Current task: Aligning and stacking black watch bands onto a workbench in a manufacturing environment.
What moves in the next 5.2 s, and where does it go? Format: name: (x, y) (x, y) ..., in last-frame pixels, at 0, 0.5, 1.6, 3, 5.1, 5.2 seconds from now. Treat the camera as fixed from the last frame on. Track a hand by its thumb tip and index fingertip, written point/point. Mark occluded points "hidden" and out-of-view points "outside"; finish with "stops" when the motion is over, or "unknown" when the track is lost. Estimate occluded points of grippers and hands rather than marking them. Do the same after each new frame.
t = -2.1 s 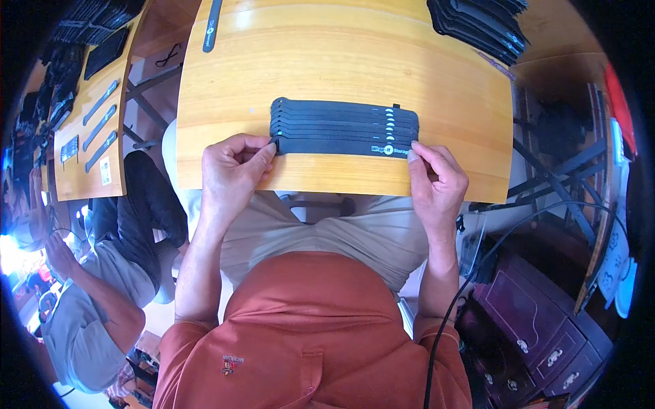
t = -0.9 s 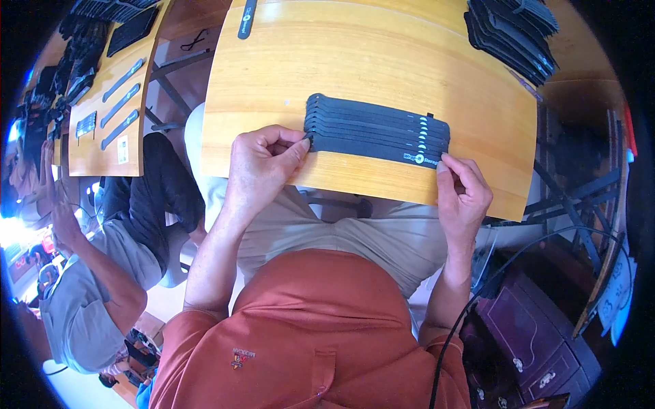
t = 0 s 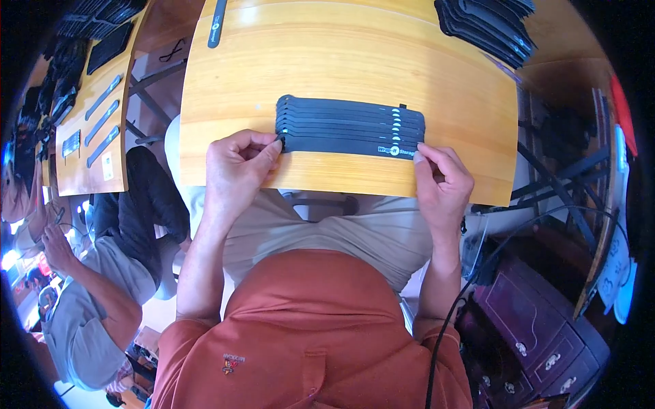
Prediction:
left hand: (276, 143)/(277, 146) (276, 143)/(277, 146) (277, 144)/(276, 146) (271, 153)/(275, 139) (285, 167)/(288, 137) (285, 169)/(289, 138)
right hand: (419, 156)/(419, 148) (419, 154)/(418, 147) (428, 157)/(430, 145) (362, 164)/(365, 148) (393, 177)/(404, 155) (394, 178)/(406, 156)

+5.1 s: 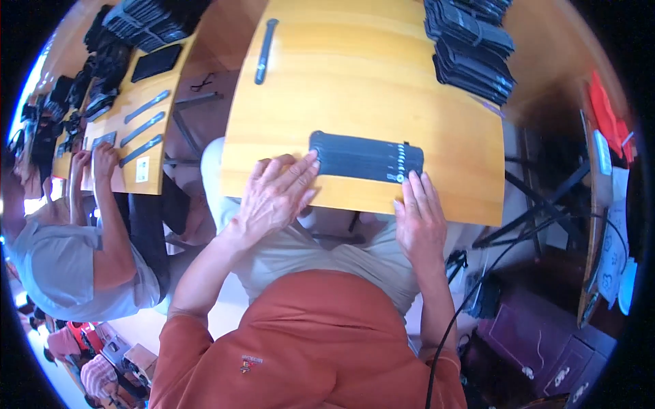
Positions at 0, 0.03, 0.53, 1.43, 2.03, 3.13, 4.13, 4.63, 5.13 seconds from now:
black band with logo: (265, 51) (265, 51) (258, 50) (253, 147) (273, 219) (360, 178) stops
left hand: (308, 191)/(312, 166) (308, 192)/(313, 166) (277, 101)/(263, 76) (250, 209)/(255, 202) (255, 193)/(262, 191) (304, 174)/(302, 173) stops
right hand: (396, 203)/(405, 183) (398, 203)/(407, 184) (399, 199)/(405, 178) (276, 209)/(269, 193) (334, 253)/(329, 249) (420, 189)/(419, 180) stops

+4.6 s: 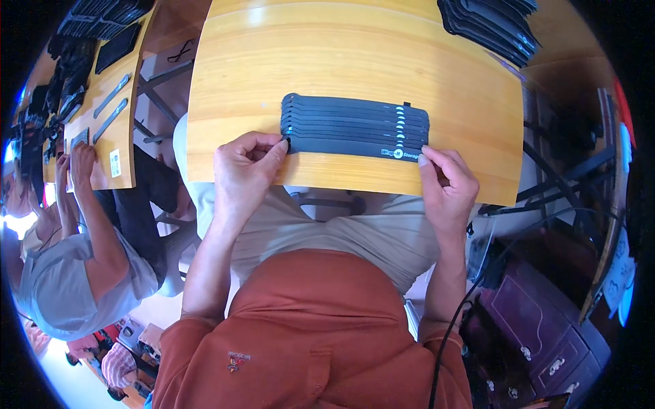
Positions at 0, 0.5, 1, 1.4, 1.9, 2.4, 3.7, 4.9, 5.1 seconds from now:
left hand: (283, 143)/(283, 145) (283, 144)/(282, 147) (283, 145)/(281, 147) (282, 145)/(281, 147) (282, 145)/(281, 145) (279, 146)/(276, 145) (331, 195)/(323, 148) (290, 179)/(281, 137) (284, 166)/(275, 134)
right hand: (424, 158)/(425, 151) (425, 157)/(425, 150) (423, 157)/(423, 149) (423, 158)/(423, 151) (422, 157)/(422, 150) (420, 159)/(418, 148) (393, 166)/(400, 146) (389, 177)/(406, 152) (397, 176)/(409, 155)

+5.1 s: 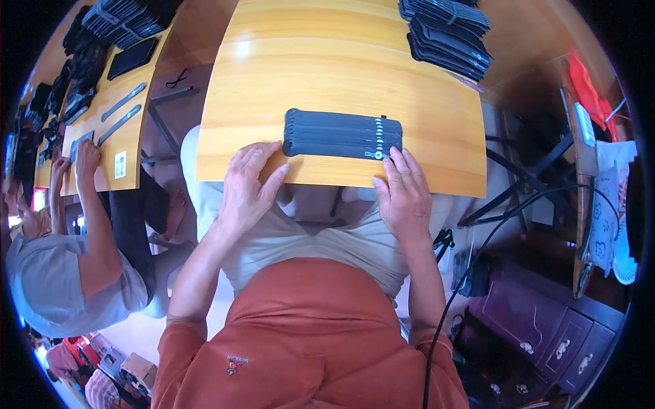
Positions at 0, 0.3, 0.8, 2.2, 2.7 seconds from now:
stack of overlapping black bands: (343, 134) (343, 134) (344, 135) (366, 148) (373, 150)
left hand: (284, 170)/(277, 143) (292, 151)/(283, 137) (292, 139)/(290, 130) (309, 119)/(332, 116) (312, 126)/(329, 123)
right hand: (379, 179)/(387, 160) (370, 172)/(377, 154) (317, 162)/(321, 140) (353, 168)/(345, 146) (377, 163)/(372, 146)

